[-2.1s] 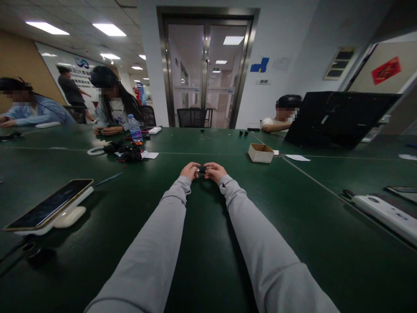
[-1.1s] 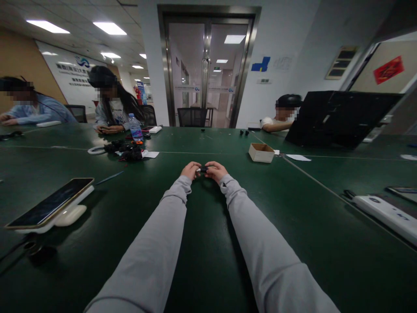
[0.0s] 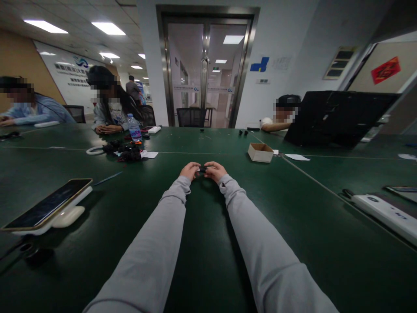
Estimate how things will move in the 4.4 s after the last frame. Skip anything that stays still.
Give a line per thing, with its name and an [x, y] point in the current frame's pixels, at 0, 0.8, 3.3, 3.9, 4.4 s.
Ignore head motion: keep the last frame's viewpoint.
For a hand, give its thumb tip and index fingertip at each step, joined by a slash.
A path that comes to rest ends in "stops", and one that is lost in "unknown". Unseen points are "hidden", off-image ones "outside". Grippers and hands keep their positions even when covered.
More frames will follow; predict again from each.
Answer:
black binder clip: [202, 170] [201, 170] [356, 244] [355, 243] [355, 238]
black binder clip: [38, 256] [38, 256] [81, 230] [189, 166] [201, 174]
left hand: [198, 167]/[200, 167] [198, 165]/[200, 168] [96, 217]/[102, 213] [193, 161]/[189, 159] [203, 169]/[201, 167]
right hand: [205, 171]/[205, 166] [204, 172]/[205, 167] [358, 236]/[359, 232] [359, 237]/[354, 231] [323, 182]/[340, 164]

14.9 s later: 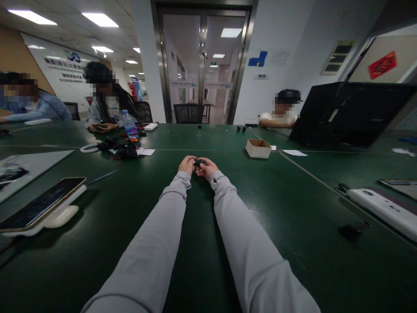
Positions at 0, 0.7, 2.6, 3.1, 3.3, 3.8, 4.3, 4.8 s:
black binder clip: [351, 231] [351, 231] [276, 199] [213, 172] [208, 167] [205, 165] [203, 166] [201, 164]
black binder clip: [197, 163] [197, 162] hidden hidden hidden [43, 248] stops
right hand: [199, 165]/[198, 159] [200, 164]/[198, 159] [272, 200]/[268, 195] [211, 177]/[208, 172] [204, 171]/[205, 167] [198, 169]/[201, 166] [197, 171]/[199, 167] [202, 164]/[202, 161]

